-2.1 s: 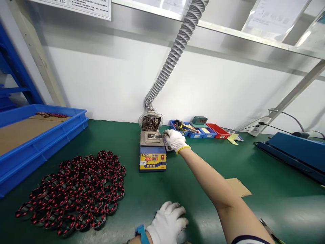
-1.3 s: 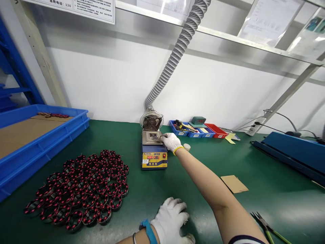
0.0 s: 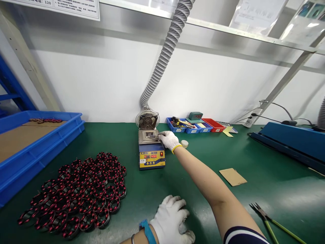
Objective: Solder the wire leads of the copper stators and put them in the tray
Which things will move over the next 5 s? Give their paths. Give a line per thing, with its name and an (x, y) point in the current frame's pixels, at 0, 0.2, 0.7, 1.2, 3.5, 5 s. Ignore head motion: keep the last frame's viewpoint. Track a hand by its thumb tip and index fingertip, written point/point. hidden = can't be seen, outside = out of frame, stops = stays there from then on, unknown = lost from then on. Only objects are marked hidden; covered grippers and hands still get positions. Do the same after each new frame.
right hand: (159, 136)/(158, 135) (163, 134)/(161, 134) (159, 134)/(158, 135) (160, 132)/(159, 134) (183, 188)/(180, 181) (182, 181)/(179, 176)

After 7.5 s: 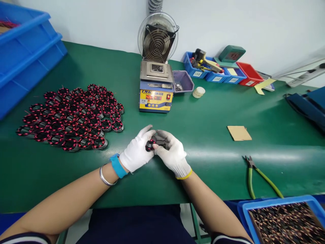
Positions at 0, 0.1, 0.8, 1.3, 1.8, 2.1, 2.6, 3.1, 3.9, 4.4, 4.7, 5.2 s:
red-wound black stator coil: (150, 145) (152, 144) (160, 140) (164, 140) (166, 139) (173, 127) (165, 45) (157, 52) (130, 109) (144, 86) (152, 74) (162, 56)
left hand: (153, 147)/(156, 131) (154, 146)/(156, 130) (155, 141)/(151, 146) (154, 147)/(150, 151) (144, 136)/(141, 143) (151, 135)/(150, 139) (159, 153)/(160, 147) (160, 155)/(161, 148) (144, 130)/(133, 114) unknown
right hand: (152, 144)/(155, 131) (153, 145)/(158, 131) (160, 144)/(167, 130) (163, 144)/(171, 130) (164, 144)/(173, 129) (172, 128)/(182, 113) (163, 56)/(167, 37) (156, 65)/(156, 49) (137, 108)/(143, 96) unknown

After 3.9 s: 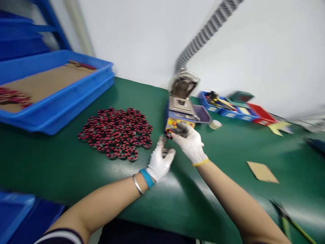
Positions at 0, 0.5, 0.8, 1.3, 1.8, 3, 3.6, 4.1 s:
red-wound black stator coil: (169, 134) (180, 118) (185, 110) (194, 99) (188, 101) (197, 105) (214, 152) (215, 153)
red-wound black stator coil: hidden hidden hidden hidden hidden hidden (155, 145) (172, 159)

